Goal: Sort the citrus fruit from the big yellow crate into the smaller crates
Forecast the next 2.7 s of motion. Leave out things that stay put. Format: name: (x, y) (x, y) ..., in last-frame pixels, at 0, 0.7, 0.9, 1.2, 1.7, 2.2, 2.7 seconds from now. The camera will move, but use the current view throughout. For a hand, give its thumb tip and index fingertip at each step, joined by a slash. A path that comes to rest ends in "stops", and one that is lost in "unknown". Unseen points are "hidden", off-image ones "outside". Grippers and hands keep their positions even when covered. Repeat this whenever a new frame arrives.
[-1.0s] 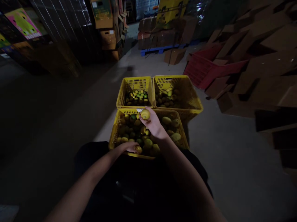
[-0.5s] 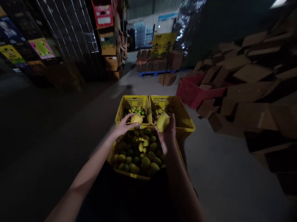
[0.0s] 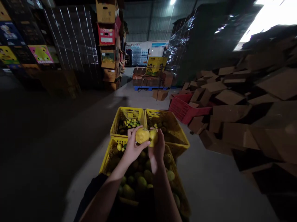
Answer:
yellow lemon: (142, 136) (137, 133) (135, 135) (132, 136) (133, 131) (130, 126) (131, 125)
greenish-yellow lemon: (153, 137) (147, 136) (145, 137) (145, 137) (145, 133) (143, 129) (142, 128)
left hand: (148, 140)/(142, 127) (135, 129)/(135, 132) (131, 128)/(135, 134) (127, 126)/(135, 135) (129, 127)/(133, 128) (131, 127)/(129, 125) (131, 129)/(125, 121)
right hand: (158, 129)/(153, 129) (153, 128)/(147, 129) (150, 128)/(144, 130) (150, 130)/(143, 129) (149, 127)/(145, 131) (140, 132)/(144, 130) (137, 133)/(144, 127)

